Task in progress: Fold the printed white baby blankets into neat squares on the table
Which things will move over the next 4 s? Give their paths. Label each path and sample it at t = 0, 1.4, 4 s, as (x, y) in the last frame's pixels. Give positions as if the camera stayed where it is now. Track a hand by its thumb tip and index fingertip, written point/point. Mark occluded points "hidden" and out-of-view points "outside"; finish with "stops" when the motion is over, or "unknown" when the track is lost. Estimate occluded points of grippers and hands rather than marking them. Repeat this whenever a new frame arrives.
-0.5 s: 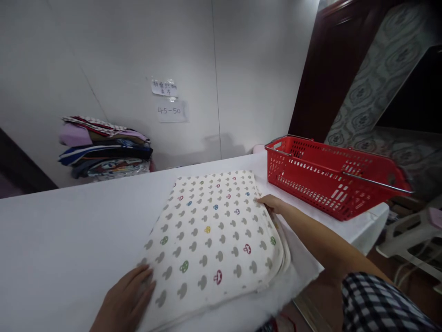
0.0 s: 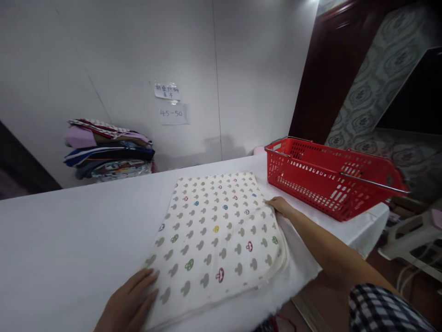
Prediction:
white mushroom-print baby blanket: (220, 224) (214, 228) (144, 248)
left hand: (152, 296)/(154, 278) (136, 283)/(130, 276) outside

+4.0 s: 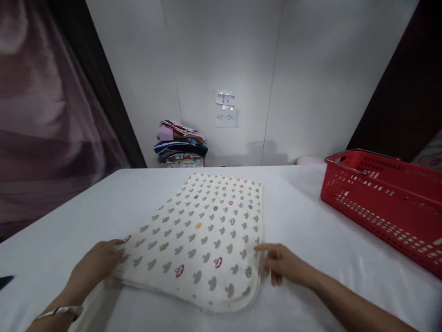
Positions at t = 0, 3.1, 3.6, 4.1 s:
white mushroom-print baby blanket: (204, 226) (230, 235) (212, 251) (206, 257)
left hand: (125, 246)/(125, 243) (153, 274)/(149, 253) (184, 272)/(182, 259) (254, 322)/(270, 304)
right hand: (261, 263)/(254, 249) (310, 235)/(307, 237) (289, 292)/(276, 287) (281, 254)/(278, 275)

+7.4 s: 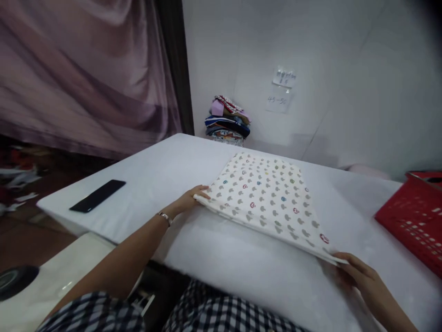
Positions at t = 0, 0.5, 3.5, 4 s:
white mushroom-print baby blanket: (264, 194) (262, 197) (248, 204) (257, 201)
left hand: (206, 203)/(208, 200) (195, 208)/(201, 200) unknown

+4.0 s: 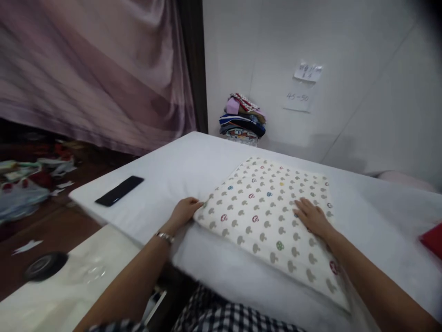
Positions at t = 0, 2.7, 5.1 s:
white mushroom-print baby blanket: (275, 207) (303, 235) (266, 213)
left hand: (203, 203)/(200, 207) (250, 281)/(240, 272) (199, 202)/(204, 204)
right hand: (296, 212)/(294, 202) (289, 331)/(290, 286) unknown

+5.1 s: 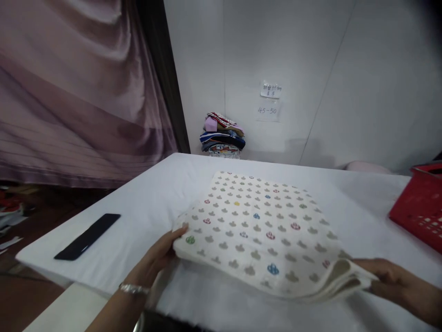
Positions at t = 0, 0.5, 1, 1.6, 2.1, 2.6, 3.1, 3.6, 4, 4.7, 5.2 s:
white mushroom-print baby blanket: (259, 223) (269, 191) (276, 146) (271, 208) (273, 209) (272, 209) (272, 209) (271, 206) stops
left hand: (187, 227)/(193, 229) (209, 159)/(209, 157) (216, 136)/(216, 134) (211, 218)/(202, 217) (227, 239)/(225, 232) (246, 240)/(247, 241) (250, 243)/(252, 243) (267, 244)/(266, 244) (266, 242)/(264, 244) (266, 244)/(266, 245) (268, 246)/(269, 247)

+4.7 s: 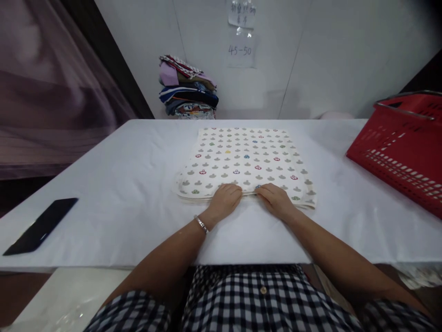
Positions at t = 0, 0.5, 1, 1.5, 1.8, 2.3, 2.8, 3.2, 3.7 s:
right hand: (261, 195)/(254, 193) (259, 195)/(258, 196) (258, 199)/(253, 197) (259, 196)/(253, 195) (260, 195)/(253, 194) (258, 199)/(252, 198) (258, 198)/(252, 194) (275, 203)/(267, 197) (311, 198)/(314, 194)

